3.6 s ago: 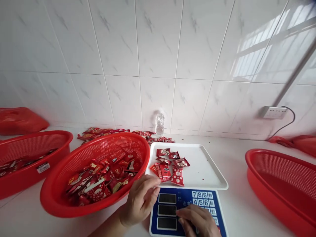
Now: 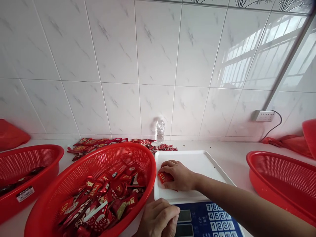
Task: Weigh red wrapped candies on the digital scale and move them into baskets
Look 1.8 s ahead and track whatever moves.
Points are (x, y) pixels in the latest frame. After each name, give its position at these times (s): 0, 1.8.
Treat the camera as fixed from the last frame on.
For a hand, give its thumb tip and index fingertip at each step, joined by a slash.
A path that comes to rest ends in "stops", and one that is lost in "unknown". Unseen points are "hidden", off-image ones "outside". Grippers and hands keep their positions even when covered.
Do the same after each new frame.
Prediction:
right hand: (163, 189)/(158, 174) (226, 189)/(222, 174)

